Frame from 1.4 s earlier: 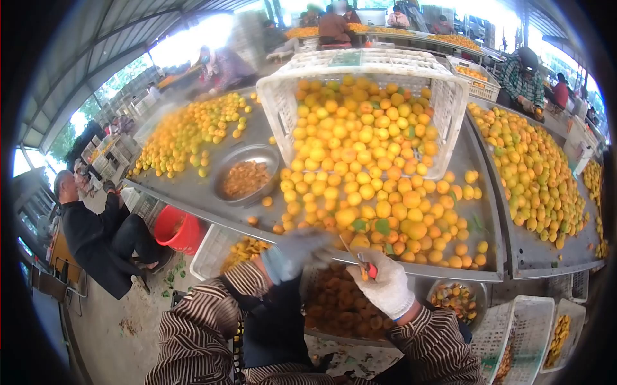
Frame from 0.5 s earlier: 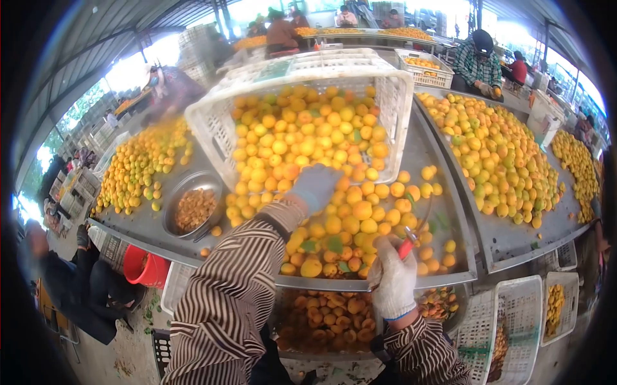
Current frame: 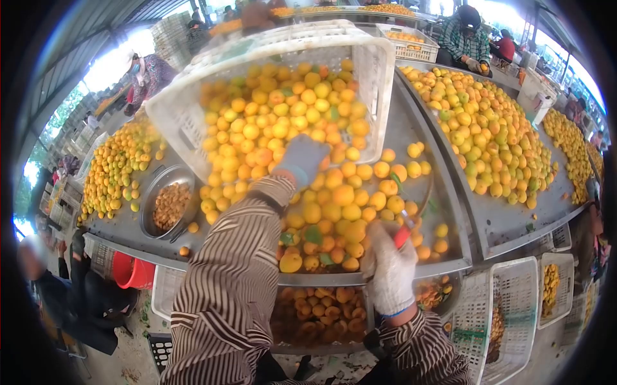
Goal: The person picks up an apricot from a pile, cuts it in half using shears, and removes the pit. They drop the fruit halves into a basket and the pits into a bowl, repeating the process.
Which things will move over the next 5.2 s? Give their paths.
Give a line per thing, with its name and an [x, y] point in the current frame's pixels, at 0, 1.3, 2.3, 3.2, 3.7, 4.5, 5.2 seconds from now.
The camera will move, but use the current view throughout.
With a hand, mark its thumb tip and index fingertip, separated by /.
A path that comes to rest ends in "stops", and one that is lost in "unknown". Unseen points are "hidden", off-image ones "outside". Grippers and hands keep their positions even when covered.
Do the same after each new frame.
red-handled curved knife: [408, 223] [312, 273] [293, 275] [306, 278] [300, 280] [286, 281] [299, 286]
large orange apricot: hidden [290, 274] [276, 277] [268, 270] [279, 279] [272, 278] [251, 264]
left hand: [313, 168]/[322, 155] [301, 288]/[294, 261] [288, 300]/[287, 265] [285, 290]/[278, 260] [292, 302]/[295, 266] [286, 305]/[291, 265] [226, 257]/[271, 244]
right hand: [378, 225]/[372, 231] [310, 280]/[314, 268] [279, 308]/[278, 318] [293, 286]/[301, 279] [299, 289]/[305, 276] [274, 314]/[275, 322] [288, 295]/[298, 290]

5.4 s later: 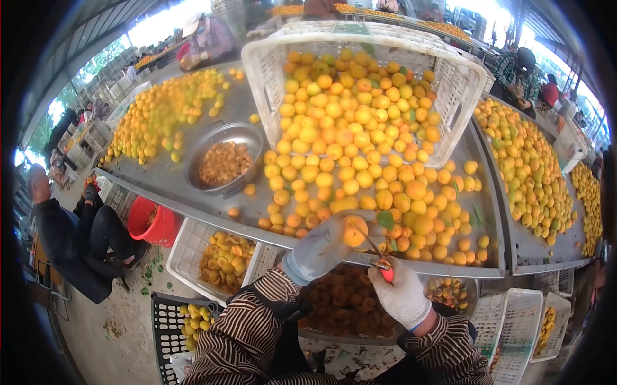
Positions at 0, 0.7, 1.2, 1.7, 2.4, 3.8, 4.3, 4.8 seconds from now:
red-handled curved knife: [382, 262] [374, 259] [374, 259] [378, 256] [375, 253] [404, 243] [421, 221] [414, 229]
large orange apricot: [354, 231] [357, 224] [357, 225] [357, 228] [359, 228] [383, 244] [387, 244] [389, 255]
left hand: [334, 221]/[372, 215] [333, 207]/[372, 211] [351, 217]/[375, 216] [353, 217]/[367, 210] [345, 215]/[370, 222] [382, 246]/[380, 229] [377, 245]/[376, 216] [382, 246]/[388, 249]
right hand: [372, 271]/[377, 266] [363, 267]/[370, 262] [366, 266]/[370, 262] [371, 265]/[377, 263] [367, 264]/[373, 261] [380, 251]/[380, 239] [407, 245]/[396, 227] [411, 246]/[397, 234]

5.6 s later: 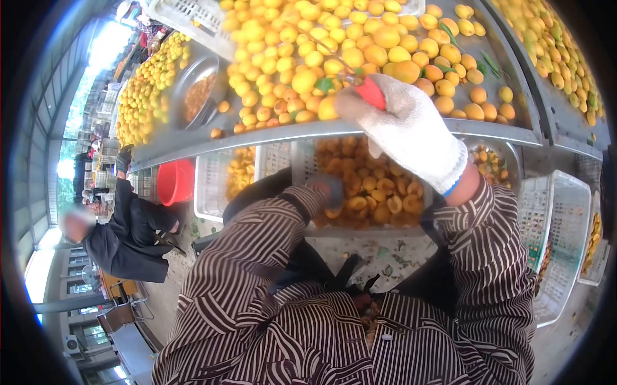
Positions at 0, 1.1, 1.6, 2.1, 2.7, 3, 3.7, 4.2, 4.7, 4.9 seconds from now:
red-handled curved knife: [354, 79] [359, 82] [434, 55] [457, 78] [466, 65] [468, 66] [458, 73] [389, 102] [317, 139] [320, 138]
large orange apricot: hidden hidden [345, 149] [373, 165] [368, 148] [374, 152] [368, 163] [351, 142] [327, 145] [327, 120]
left hand: [334, 204]/[330, 197] [373, 176]/[357, 185] [326, 119]/[367, 129] [352, 117]/[398, 144] [352, 109]/[388, 143] [367, 149]/[358, 96] [361, 120]/[389, 153] [332, 110]/[369, 127] [299, 108]/[334, 116] [305, 117]/[337, 120]
right hand: [341, 104]/[357, 112] [345, 101]/[363, 103] [388, 61]/[385, 85] [408, 73]/[404, 95] [389, 68]/[394, 99] [400, 55]/[393, 98] [403, 67]/[400, 92] [345, 105]/[347, 98] [331, 148]/[332, 119] [332, 154]/[342, 126]

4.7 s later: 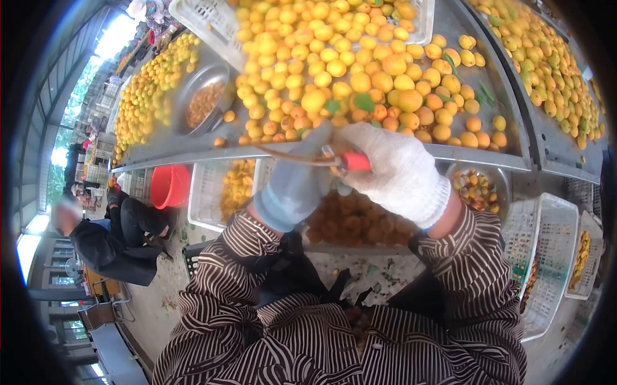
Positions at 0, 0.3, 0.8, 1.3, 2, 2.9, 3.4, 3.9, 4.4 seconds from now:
red-handled curved knife: [331, 160] [332, 159] [356, 131] [350, 139] [354, 147] [347, 145] [466, 88] [468, 83] [496, 84]
large orange apricot: [336, 166] [339, 142] hidden hidden hidden hidden hidden hidden hidden
left hand: [315, 129]/[344, 139] [319, 138]/[346, 143] [332, 238]/[334, 229] [321, 232]/[322, 227] [347, 181]/[359, 185] [182, 92]/[196, 85] [288, 69]/[292, 74] [300, 108]/[308, 84] [364, 112]/[364, 91]
right hand: [343, 169]/[345, 143] [342, 175]/[353, 149] [346, 151]/[367, 130] [347, 157]/[363, 138] [342, 160]/[363, 142] [354, 156]/[358, 139] [424, 82]/[421, 100] [435, 75]/[425, 95] [464, 72]/[452, 85]

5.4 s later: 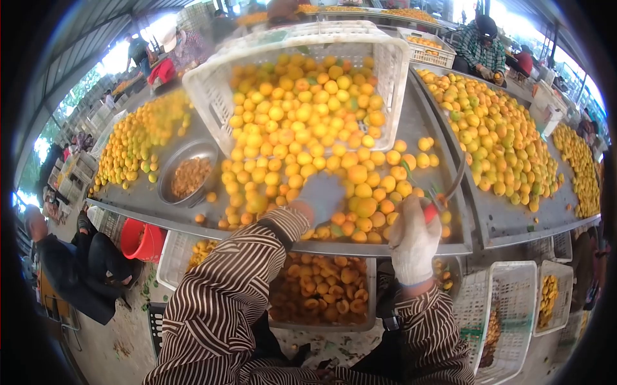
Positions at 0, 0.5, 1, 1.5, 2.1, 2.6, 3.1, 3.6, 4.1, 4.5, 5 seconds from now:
red-handled curved knife: [437, 203] [398, 203] [341, 215] [323, 229] [324, 224] [325, 231] [325, 233] [329, 231] [322, 234] [322, 232] [326, 231]
small orange apricot: hidden hidden [313, 217] [305, 224] [305, 223] [288, 204] [286, 204] [293, 206] [293, 205] [298, 206] [302, 207]
left hand: [338, 209]/[337, 195] [342, 204]/[338, 184] [305, 221]/[321, 205] [310, 239]/[317, 210] [308, 234]/[309, 206] [277, 206]/[303, 193] [284, 209]/[297, 192] [297, 214]/[304, 196] [286, 203]/[303, 197] [294, 207]/[309, 200] [289, 202]/[310, 203]
right hand: [412, 195]/[401, 206] [383, 203]/[382, 210] [330, 230]/[331, 229] [318, 239]/[326, 229] [313, 236]/[318, 231] [319, 237]/[326, 231] [323, 242]/[332, 233] [322, 241]/[330, 233] [313, 241]/[324, 237] [315, 242]/[326, 238] [316, 241]/[326, 231]

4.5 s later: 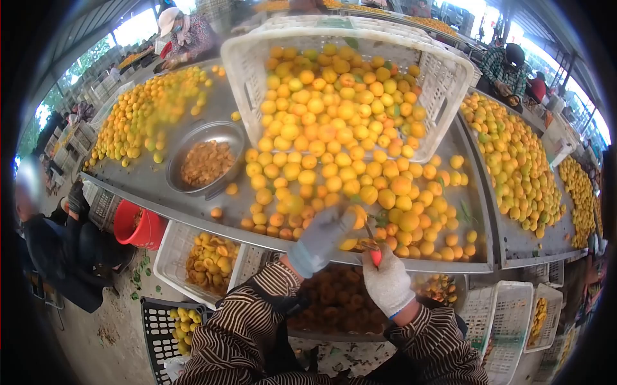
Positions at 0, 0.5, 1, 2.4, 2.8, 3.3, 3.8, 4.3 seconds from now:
red-handled curved knife: [373, 245] [377, 245] [386, 239] [416, 224] [420, 239] [464, 225] [465, 239] [470, 239]
small orange apricot: [355, 217] [354, 217] [371, 240] [375, 241] [377, 237] [371, 256] [383, 268] [378, 272]
left hand: [353, 218]/[365, 211] [342, 210]/[360, 213] [366, 228]/[377, 226] [366, 238]/[378, 225] [358, 219]/[384, 221] [366, 230]/[385, 244] [386, 246]/[393, 269] [382, 243]/[394, 262]
right hand: [366, 256]/[375, 252] [367, 255]/[375, 245] [365, 250]/[374, 226] [393, 230]/[386, 234] [394, 246]/[395, 236] [432, 219]/[421, 225] [440, 219]/[427, 246] [444, 220]/[431, 248]

